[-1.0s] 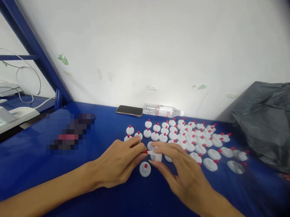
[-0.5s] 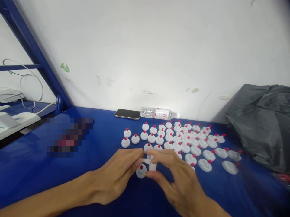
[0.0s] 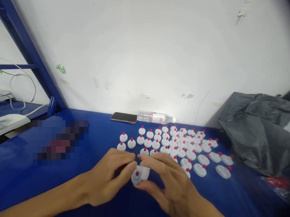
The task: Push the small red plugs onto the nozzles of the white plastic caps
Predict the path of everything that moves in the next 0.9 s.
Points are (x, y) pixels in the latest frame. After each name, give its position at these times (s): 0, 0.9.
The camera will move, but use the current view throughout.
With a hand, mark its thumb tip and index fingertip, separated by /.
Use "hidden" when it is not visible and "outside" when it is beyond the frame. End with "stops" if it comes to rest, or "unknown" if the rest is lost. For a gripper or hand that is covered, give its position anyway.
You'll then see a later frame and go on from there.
left hand: (133, 160)/(126, 178) (131, 146)/(133, 129)

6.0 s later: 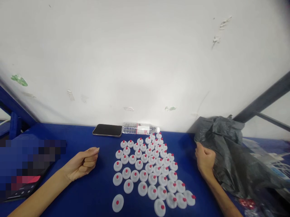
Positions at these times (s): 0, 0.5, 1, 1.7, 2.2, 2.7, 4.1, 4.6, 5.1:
white plastic nozzle cap: (118, 203) (118, 203) (118, 203) (119, 206) (95, 182) (101, 163) (98, 162) (100, 157) (103, 155)
small red plug: (117, 203) (117, 203) (117, 203) (119, 202) (99, 169) hidden hidden hidden hidden

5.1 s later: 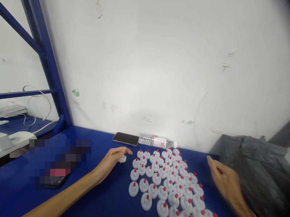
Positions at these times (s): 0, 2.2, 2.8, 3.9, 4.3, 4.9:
white plastic nozzle cap: (122, 159) hidden (120, 169) stops
white plastic nozzle cap: hidden hidden hidden (137, 173) (150, 160) (124, 193)
left hand: (126, 148)/(129, 156) (121, 158)/(125, 161) (119, 155)/(119, 157) (131, 173)/(134, 180) (118, 151)/(112, 168) (118, 156)/(119, 157)

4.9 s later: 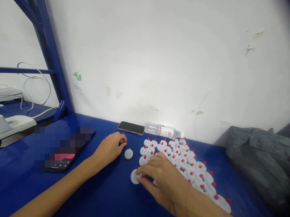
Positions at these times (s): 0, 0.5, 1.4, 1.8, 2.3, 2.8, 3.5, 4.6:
white plastic nozzle cap: (135, 177) (131, 181) (131, 181) (131, 181) (131, 181) (131, 181) (131, 163) hidden
white plastic nozzle cap: hidden hidden (146, 162) (141, 151) (150, 156) (138, 160) (139, 162) (139, 152)
left hand: (124, 143)/(125, 144) (121, 142)/(124, 143) (143, 154)/(139, 165) (142, 140)/(132, 156) (113, 118)/(104, 128) (116, 140)/(115, 143) (135, 160)/(131, 156) (138, 151)/(141, 149)
right hand: (137, 177)/(136, 180) (140, 171)/(138, 162) (146, 164)/(149, 169) (146, 160)/(137, 164) (154, 155)/(147, 158) (142, 172)/(133, 164) (147, 168)/(139, 164) (154, 153)/(154, 157)

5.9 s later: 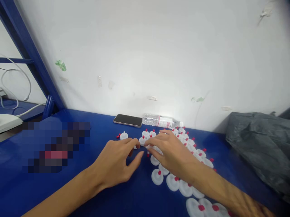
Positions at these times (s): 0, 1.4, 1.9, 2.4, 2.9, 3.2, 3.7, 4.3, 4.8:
white plastic nozzle cap: hidden (158, 134) (138, 165) stops
white plastic nozzle cap: hidden hidden hidden (150, 140) (148, 149) (145, 151) (144, 150) (141, 152) (141, 152)
left hand: (140, 152)/(139, 150) (110, 119)/(107, 130) (108, 136)/(114, 136) (109, 136)/(111, 142) (141, 149)/(137, 150) (132, 137)/(123, 153) (111, 132)/(112, 138) (111, 132)/(111, 140) (134, 138)/(129, 139)
right hand: (149, 147)/(144, 149) (156, 136)/(152, 134) (139, 159)/(137, 154) (151, 144)/(146, 139) (148, 155)/(146, 150) (150, 151)/(148, 155) (143, 152)/(139, 151) (146, 151)/(139, 142) (146, 147)/(140, 145)

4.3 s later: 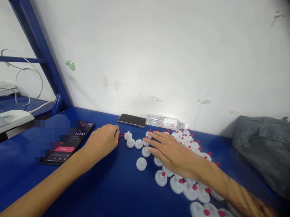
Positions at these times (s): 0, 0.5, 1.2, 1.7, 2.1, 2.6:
white plastic nozzle cap: (146, 142) (152, 142) (150, 134) (147, 142) (147, 142) hidden
white plastic nozzle cap: hidden hidden hidden (149, 134) (149, 134) (146, 145)
left hand: (115, 131)/(115, 138) (139, 138)/(133, 138) (118, 124)/(115, 132) (105, 133)/(112, 134) (108, 134)/(116, 132) (141, 142)/(136, 148)
right hand: (150, 151)/(143, 142) (151, 147)/(145, 145) (154, 139)/(149, 136) (155, 142)/(147, 136) (153, 143)/(144, 136) (146, 147)/(145, 149)

